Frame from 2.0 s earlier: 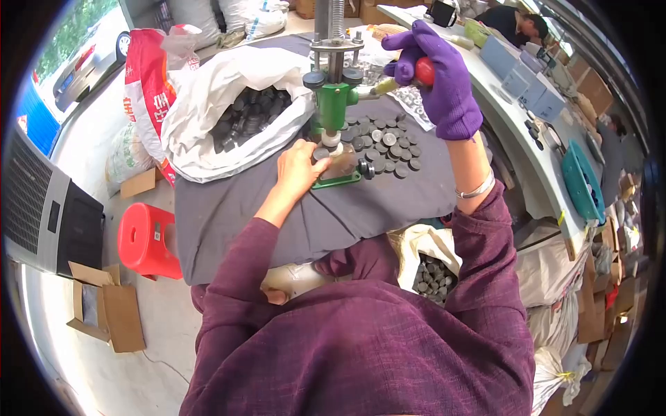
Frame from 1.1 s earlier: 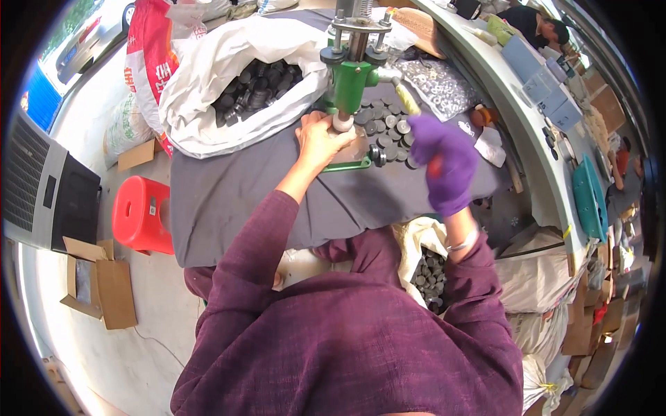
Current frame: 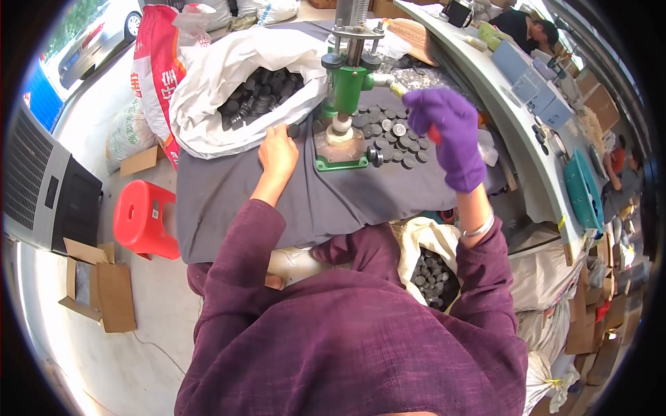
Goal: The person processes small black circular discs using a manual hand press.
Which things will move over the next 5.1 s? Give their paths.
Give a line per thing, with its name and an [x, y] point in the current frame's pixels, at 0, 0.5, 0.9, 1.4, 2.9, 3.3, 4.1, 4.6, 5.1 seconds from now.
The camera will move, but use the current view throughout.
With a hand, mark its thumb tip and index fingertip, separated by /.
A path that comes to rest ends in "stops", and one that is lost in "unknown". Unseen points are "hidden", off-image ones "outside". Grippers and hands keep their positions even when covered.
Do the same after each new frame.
press lever with red ball knob: [410, 102] [413, 70] [417, 70] [417, 72] [411, 69] [416, 71] [408, 93] [407, 100] [415, 67]
small black disc: [293, 131] [300, 133] hidden hidden [326, 135] [334, 133] hidden hidden hidden
left hand: [291, 140]/[287, 126] [308, 140]/[302, 135] [385, 170]/[380, 164] [354, 130]/[353, 124] [332, 146]/[324, 131] [337, 143]/[326, 128] [346, 139]/[334, 123] [239, 118]/[235, 116] [252, 111]/[248, 107]
right hand: [424, 102]/[409, 99] [438, 23]/[411, 29] [437, 30]/[409, 36] [450, 30]/[419, 32] [447, 24]/[410, 31] [451, 26]/[411, 33] [448, 93]/[417, 99] [433, 104]/[416, 105] [442, 21]/[408, 28]

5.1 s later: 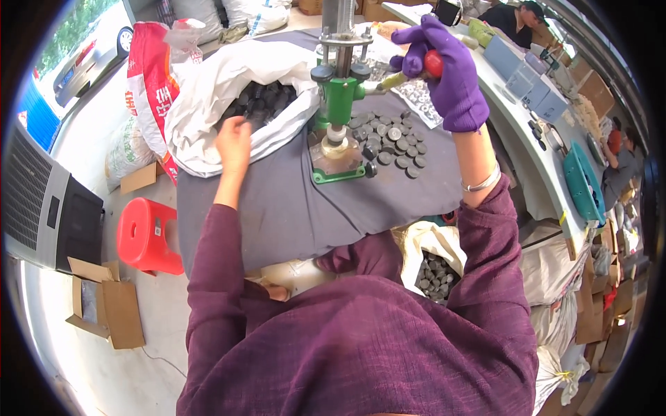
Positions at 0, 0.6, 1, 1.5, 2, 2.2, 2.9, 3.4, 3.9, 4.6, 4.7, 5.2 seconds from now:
press lever with red ball knob: [406, 75] [407, 76] [408, 83] [392, 122] [396, 73] [409, 70] [403, 70] [404, 70] [404, 70] [396, 130] [395, 130] [403, 82]
small black disc: [246, 123] [320, 136] [331, 145] hidden hidden hidden hidden hidden hidden hidden hidden hidden
small black disc: hidden hidden hidden hidden hidden hidden [234, 138] [279, 137] [330, 144] hidden hidden hidden
left hand: [246, 126]/[242, 122] [323, 140]/[318, 132] [335, 150]/[321, 123] [282, 128]/[280, 117] [219, 138]/[217, 139] [230, 131]/[230, 132] [232, 147]/[233, 137] [282, 147]/[280, 133] [338, 155]/[328, 140] [343, 146]/[326, 131] [340, 145]/[323, 129] [234, 122]/[232, 116]
right hand: [432, 25]/[397, 35] [440, 34]/[406, 37] [442, 41]/[405, 50] [406, 149]/[398, 151] [400, 22]/[380, 35] [419, 29]/[403, 32] [434, 21]/[407, 20] [437, 15]/[405, 28] [444, 15]/[412, 27] [418, 144]/[404, 144] [406, 155]/[397, 154] [436, 40]/[404, 45]

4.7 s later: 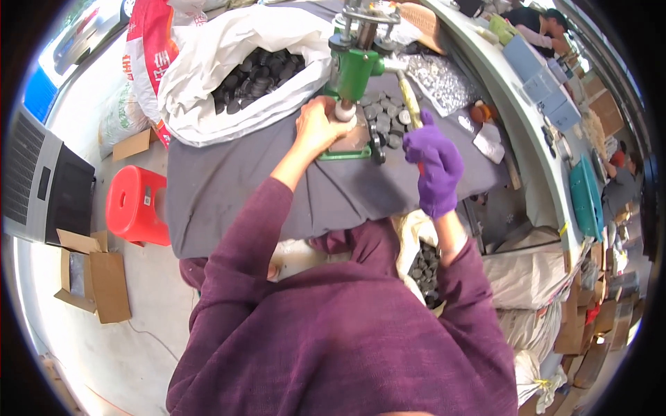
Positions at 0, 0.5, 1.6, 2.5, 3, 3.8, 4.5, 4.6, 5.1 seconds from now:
press lever with red ball knob: [415, 114] [434, 63] [436, 57] [434, 55] [438, 59] [432, 77] [416, 110] [423, 94] [413, 107]
small black disc: hidden hidden hidden [266, 77] [324, 118] [342, 119] hidden hidden hidden
left hand: [349, 122]/[332, 104] [238, 89]/[237, 83] [255, 98]/[246, 86] [272, 84]/[260, 70] [334, 129]/[322, 95] [349, 125]/[325, 92] [354, 123]/[325, 93] stops
right hand: [424, 142]/[413, 140] [474, 28]/[437, 27] [480, 20]/[439, 21] [483, 18]/[438, 24] [481, 19]/[437, 19] [478, 56]/[443, 55] [443, 126]/[423, 118] [465, 94]/[443, 75] [435, 150]/[428, 133]

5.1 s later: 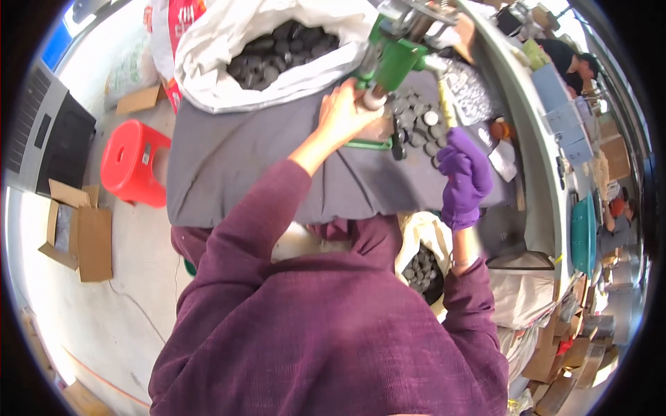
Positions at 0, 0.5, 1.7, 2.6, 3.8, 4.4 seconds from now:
press lever with red ball knob: [451, 116] [461, 97] [471, 47] [458, 58] stops
small black disc: hidden hidden [361, 112] [358, 120] [380, 157] [376, 148]
cream sack of black discs: [424, 262] [424, 262] [424, 262] [424, 262] [432, 280] [439, 271]
left hand: [378, 117]/[354, 85] [376, 119]/[351, 87] [370, 122]/[356, 89] [364, 133]/[357, 115] [386, 167]/[385, 145] [372, 159]/[377, 141]
right hand: [458, 162]/[456, 145] [491, 93]/[473, 82] [490, 32]/[488, 24] [398, 169]/[407, 167] [443, 231]/[446, 225] [386, 149]/[394, 131]

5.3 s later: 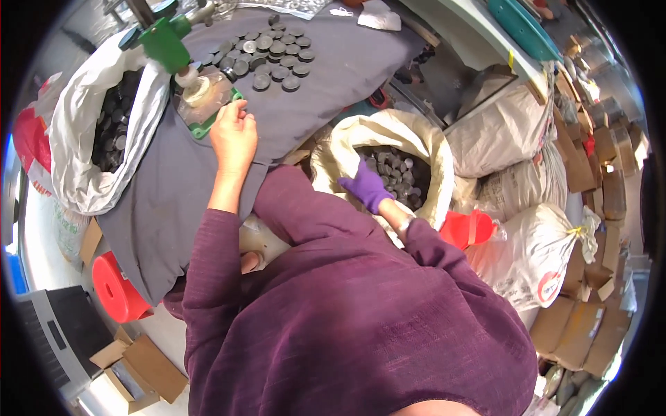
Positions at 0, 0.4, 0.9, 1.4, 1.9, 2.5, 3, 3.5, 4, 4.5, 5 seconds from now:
handful of black discs: [281, 66] [281, 66] [281, 66] [281, 66] [285, 63] [303, 79] [402, 151] hidden hidden hidden hidden
handful of black discs: [235, 58] [235, 58] [235, 58] [235, 58] [235, 58] [235, 58] [235, 58] [235, 58] [221, 63] [224, 60] [255, 64]
cream sack of black discs: [387, 175] [389, 171] [386, 170] [384, 165] [300, 115] stops
left hand: [248, 117]/[245, 104] [281, 127]/[284, 115] [343, 190]/[329, 179] [340, 172]/[340, 168] [301, 96]/[259, 63] [318, 93]/[279, 56] [407, 166]/[400, 114] [274, 117]/[274, 112] [274, 116]/[275, 112] [277, 117]/[277, 114] [276, 118]/[269, 106]
right hand: [341, 180]/[357, 166] [317, 175]/[320, 165] [368, 135]/[358, 128] [363, 125]/[365, 127] [291, 21]/[291, 21] [289, 58]/[282, 53] [409, 114]/[400, 112] [269, 53]/[262, 42] [216, 65]/[217, 62] [204, 71]/[206, 68] [264, 20]/[264, 18]

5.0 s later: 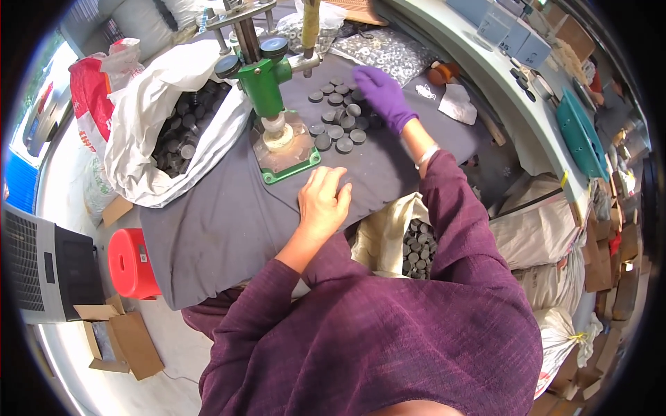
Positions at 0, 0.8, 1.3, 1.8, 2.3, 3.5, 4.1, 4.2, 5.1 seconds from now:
handful of black discs: [340, 129] [361, 127] [365, 139] [444, 214] hidden hidden hidden hidden hidden
handful of black discs: [335, 95] [335, 95] [335, 95] [335, 95] [335, 95] [361, 133] [414, 178] [441, 211] hidden
cream sack of black discs: [399, 241] [399, 241] [399, 241] [399, 241] [399, 241] [399, 241] [399, 241] [399, 241] [425, 261]
left hand: [346, 189]/[343, 176] [376, 151]/[346, 112] [379, 156]/[351, 122] [443, 227]/[437, 192] [355, 193]/[354, 187] [367, 175]/[350, 139] [419, 196]/[400, 157] [438, 221]/[430, 182] [381, 262]/[386, 258]
right hand: [356, 82]/[356, 77] [363, 99]/[357, 94] [364, 121]/[357, 112] [448, 193]/[440, 184] [428, 160]/[424, 150] [367, 109]/[359, 103] [410, 166]/[403, 155] [436, 188]/[429, 177] [413, 298]/[419, 297]

